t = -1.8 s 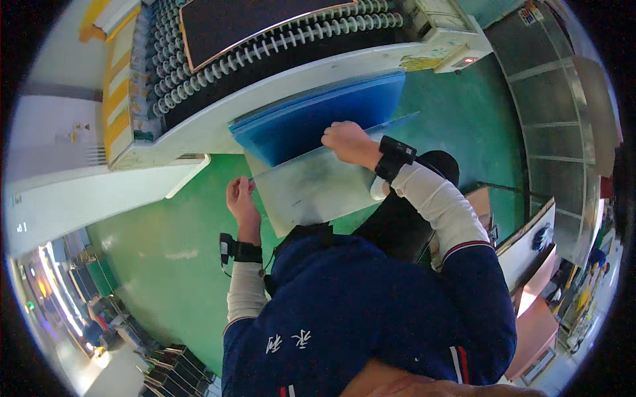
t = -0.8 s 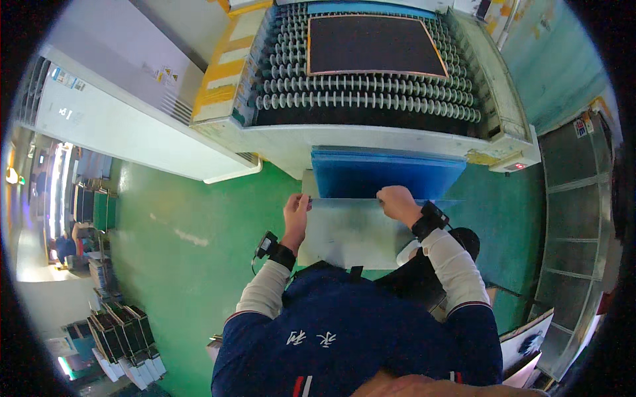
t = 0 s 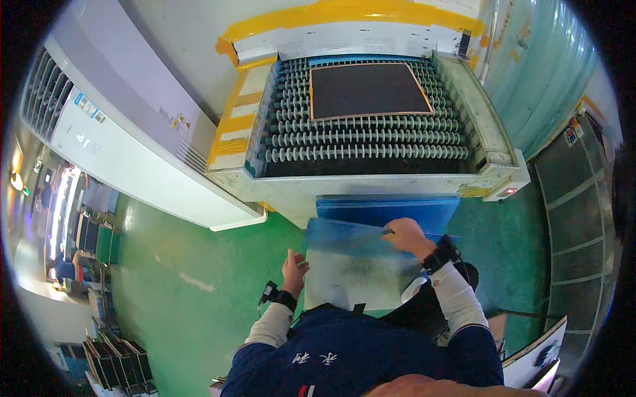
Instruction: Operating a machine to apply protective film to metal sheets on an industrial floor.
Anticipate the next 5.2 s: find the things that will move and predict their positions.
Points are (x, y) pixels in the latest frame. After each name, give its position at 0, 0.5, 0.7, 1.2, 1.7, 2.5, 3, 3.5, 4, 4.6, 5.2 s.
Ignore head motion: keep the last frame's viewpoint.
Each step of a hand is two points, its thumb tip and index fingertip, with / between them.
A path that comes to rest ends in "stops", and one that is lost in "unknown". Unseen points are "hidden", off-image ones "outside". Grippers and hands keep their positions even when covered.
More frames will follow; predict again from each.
blue metal sheet: (368, 238) (380, 161) (374, 181) (389, 172) (384, 159) (381, 151) (380, 146) (379, 142) (370, 131) stops
left hand: (290, 250)/(301, 254) (318, 266)/(321, 271) (321, 269)/(326, 268) (317, 269)/(319, 275) (314, 270)/(317, 277) (317, 230)/(317, 228) (321, 219)/(316, 213) (319, 212)/(315, 212) (323, 219)/(319, 217) (323, 218)/(317, 214) (326, 227)/(323, 227)
right hand: (387, 237)/(389, 233) (429, 221)/(431, 207) (424, 222)/(420, 208) (418, 210)/(415, 212) (404, 200)/(401, 205) (396, 191)/(391, 192) (394, 186)/(387, 191) (391, 187)/(384, 190) (383, 211)/(383, 206) (389, 215)/(389, 207) (386, 224)/(389, 216)

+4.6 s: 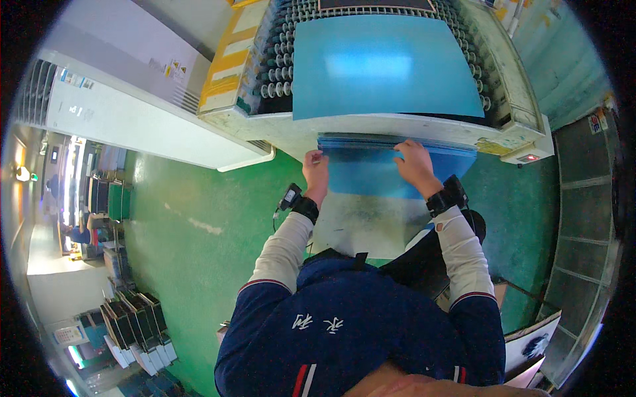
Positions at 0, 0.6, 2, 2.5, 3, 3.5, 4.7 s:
blue metal sheet: (383, 173) (386, 179) (380, 182) (378, 184) (369, 189) (366, 189) (368, 199)
left hand: (326, 158)/(321, 153) (329, 168)/(326, 168) (321, 187)/(316, 188) (324, 187)/(318, 186) (332, 185)/(326, 184) (334, 184)/(326, 186) (336, 194)/(330, 195)
right hand: (398, 160)/(398, 151) (394, 169)/(398, 161) (384, 180)/(395, 179) (383, 183)/(394, 183) (387, 185)/(393, 185) (378, 185)/(385, 185) (372, 196)/(375, 193)

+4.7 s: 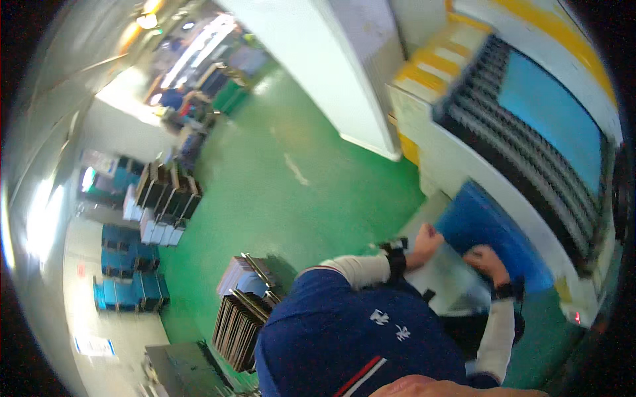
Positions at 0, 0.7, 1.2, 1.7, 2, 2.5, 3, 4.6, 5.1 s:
blue metal sheet: (462, 260) (512, 267) (566, 278) (580, 224) (581, 213) (581, 200) hidden hidden hidden
left hand: (440, 236)/(433, 233) (436, 232)/(435, 225) (410, 208)/(412, 214) (410, 224)/(414, 227) (411, 222)/(414, 226) (432, 213)/(432, 214) (451, 187)/(449, 177) (449, 180)/(446, 178) (439, 188)/(438, 186)
right hand: (465, 260)/(468, 259) (467, 269)/(470, 268) (487, 251)/(490, 249) (544, 251)/(544, 242) (539, 241)/(538, 234) (537, 222)/(533, 221) (524, 222)/(516, 222) (501, 234)/(504, 237) (493, 243)/(494, 242)

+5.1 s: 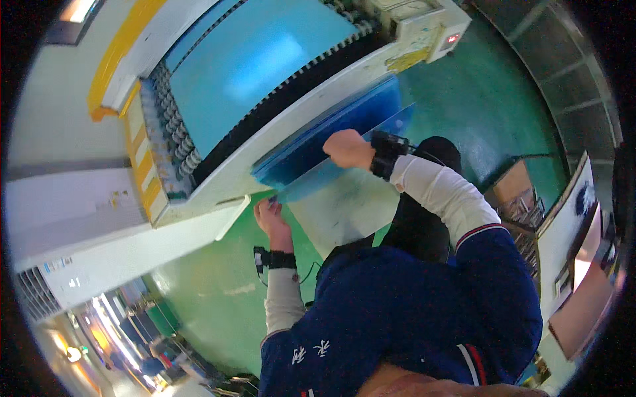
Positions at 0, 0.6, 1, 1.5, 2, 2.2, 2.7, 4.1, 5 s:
blue metal sheet: (343, 162) (353, 156) (351, 157) (351, 155) (346, 158) (345, 159) (346, 159) (293, 105) (281, 98)
left hand: (266, 200)/(265, 199) (268, 204)/(270, 202) (265, 208)/(266, 205) (267, 206)/(267, 203) (265, 206)/(267, 202) (265, 207)/(267, 204) (276, 209)/(275, 205) (315, 214)/(318, 213) (278, 199)/(277, 197)
right hand: (338, 154)/(338, 152) (339, 164)/(339, 161) (335, 164)/(337, 162) (336, 162)/(338, 159) (330, 165)/(332, 161) (331, 166)/(333, 162) (335, 164)/(335, 162) (346, 138)/(343, 133) (321, 137)/(320, 145)

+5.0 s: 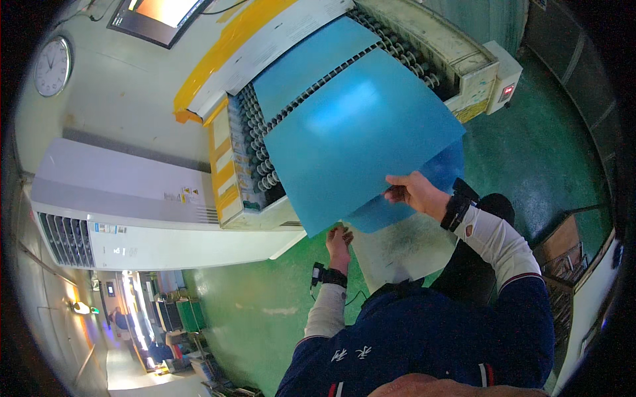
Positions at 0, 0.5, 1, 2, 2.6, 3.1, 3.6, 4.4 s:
blue metal sheet: (358, 137) (358, 129) (359, 128) (336, 112) stops
blue metal sheet: hidden hidden hidden (400, 192) (397, 191) (395, 209) (381, 211) (392, 213)
left hand: (341, 229)/(340, 227) (329, 214)/(325, 212) (328, 211)/(325, 211) (327, 208)/(324, 210) (328, 213)/(326, 213) (335, 227)/(338, 225) (344, 231)/(347, 229) (344, 227)/(348, 225)
right hand: (389, 176)/(387, 183) (386, 168)/(383, 173) (380, 165)/(378, 170) (379, 167)/(374, 173) (379, 180)/(379, 180) (404, 198)/(404, 193) stops

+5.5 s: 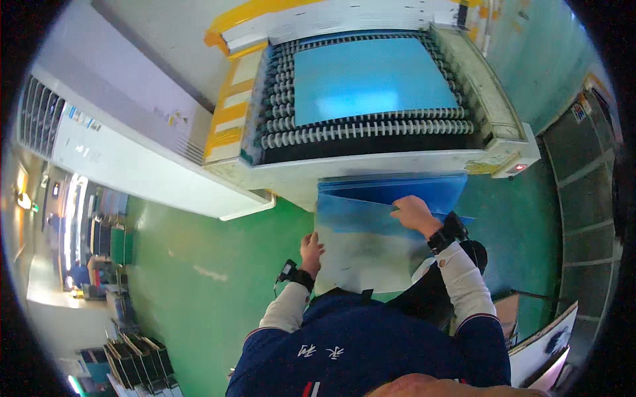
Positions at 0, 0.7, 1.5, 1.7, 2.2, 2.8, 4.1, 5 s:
blue metal sheet: (378, 216) (387, 163) (366, 178) (380, 162) (379, 156) (381, 150) (387, 135) (391, 128)
left hand: (315, 234)/(313, 233) (337, 253)/(339, 255) (336, 255)/(337, 257) (341, 255)/(341, 257) (339, 254)/(340, 257) (339, 252)/(340, 254) (320, 199)/(316, 197) (318, 195)/(313, 197)
right hand: (396, 214)/(399, 211) (440, 196)/(436, 194) (412, 205)/(406, 200) (410, 210)/(408, 203) (400, 205)/(394, 207) (401, 201)/(395, 204) (397, 185)/(393, 188) (380, 184)/(374, 185)

